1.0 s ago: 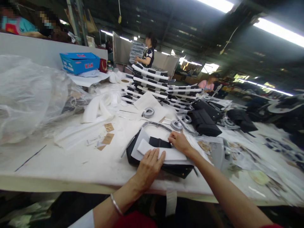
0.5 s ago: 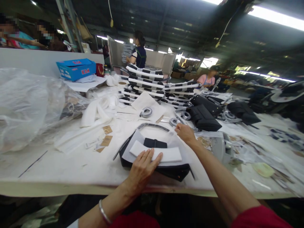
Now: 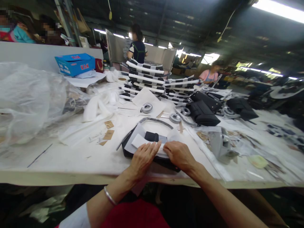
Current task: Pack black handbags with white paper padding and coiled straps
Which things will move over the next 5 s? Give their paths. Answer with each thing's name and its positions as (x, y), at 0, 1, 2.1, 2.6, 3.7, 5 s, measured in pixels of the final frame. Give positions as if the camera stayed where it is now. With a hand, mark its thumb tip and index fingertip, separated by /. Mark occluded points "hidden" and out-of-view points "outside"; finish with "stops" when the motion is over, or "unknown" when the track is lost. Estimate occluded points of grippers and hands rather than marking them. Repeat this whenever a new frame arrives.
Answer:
translucent white paper strip: (162, 150) (169, 190) (163, 150) (162, 146) stops
left hand: (152, 153)/(160, 144) (148, 151)/(160, 145) (152, 159)/(161, 152) (152, 159)/(161, 152) (160, 155)/(162, 155) (159, 156)/(163, 155)
right hand: (165, 148)/(165, 151) (169, 184)/(161, 180) (163, 139)/(163, 139) (164, 142)/(162, 136) (167, 162)/(161, 149) (166, 143)/(162, 143)

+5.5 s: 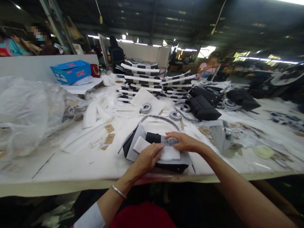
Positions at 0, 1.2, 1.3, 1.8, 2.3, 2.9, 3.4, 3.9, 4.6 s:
translucent white paper strip: (167, 145) (165, 146) (166, 146) (171, 142) (165, 153) (164, 179) (167, 194) (169, 168) (168, 153)
left hand: (160, 154)/(165, 147) (159, 155)/(164, 146) (159, 154)/(164, 146) (161, 155)/(165, 152) (157, 155)/(166, 146) (164, 163)/(168, 157) (165, 169)/(169, 158) (166, 167)/(169, 163) (164, 158)/(163, 164)
right hand: (177, 146)/(164, 139) (169, 150)/(166, 150) (171, 141)/(171, 145) (181, 129)/(182, 131) (168, 156)/(165, 159) (174, 190)/(165, 182) (168, 183)/(160, 181) (171, 174)/(164, 174) (167, 149)/(167, 154)

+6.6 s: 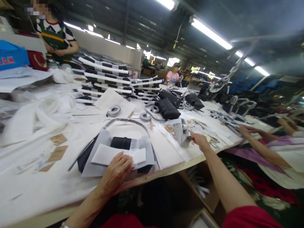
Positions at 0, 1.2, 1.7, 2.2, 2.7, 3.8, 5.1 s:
translucent white paper strip: (136, 156) (134, 158) (135, 157) (135, 160) (135, 155) (131, 154) (132, 150)
left hand: (132, 165)/(134, 166) (134, 166)/(133, 166) (134, 166)/(133, 166) (134, 166)/(133, 166) (134, 166)/(133, 166) (104, 171)/(108, 156) (98, 142)/(100, 135)
right hand: (191, 131)/(191, 135) (185, 142)/(190, 145) (136, 154)/(135, 155) (133, 156)/(132, 151) (133, 143)/(133, 143) (127, 156)/(127, 158) (115, 159)/(113, 149)

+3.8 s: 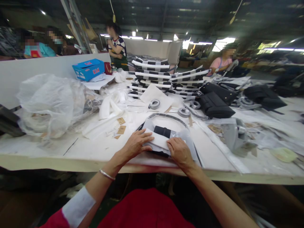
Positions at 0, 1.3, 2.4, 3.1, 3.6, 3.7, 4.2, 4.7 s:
white foam pad: (161, 142) (163, 140) (163, 142) (170, 142) stops
translucent white paper strip: (172, 142) (174, 139) (184, 143) stops
left hand: (150, 149)/(153, 139) (145, 126)/(146, 122) (145, 150)/(152, 143) (154, 149)/(159, 143) (156, 149)/(163, 145) (155, 149)/(163, 145) (153, 150)/(162, 146) (152, 150)/(162, 146)
right hand: (168, 143)/(167, 145) (158, 142)/(156, 134) (154, 152)/(155, 138) (161, 153)/(161, 139) (167, 148)/(163, 140) (167, 148)/(163, 140) (213, 149)/(209, 146) (239, 160)/(238, 162)

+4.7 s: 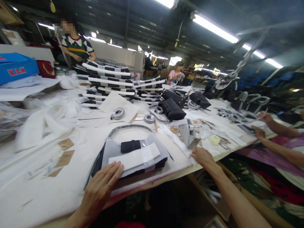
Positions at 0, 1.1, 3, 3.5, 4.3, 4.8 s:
black handbag with tissue-covered flap: (131, 156) (129, 157) hidden hidden (129, 147) (126, 148)
white foam pad: (135, 158) (133, 159) hidden hidden (125, 144) (122, 145)
translucent white paper strip: (147, 156) (147, 156) hidden hidden (138, 144) (135, 145)

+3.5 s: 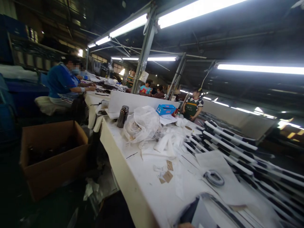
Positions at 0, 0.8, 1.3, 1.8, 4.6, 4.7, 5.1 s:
black handbag with tissue-covered flap: hidden outside outside outside (235, 227) (234, 222) outside
white foam pad: hidden outside outside outside (225, 213) (224, 209) (229, 220)
translucent white paper strip: hidden outside outside outside outside (239, 227) outside

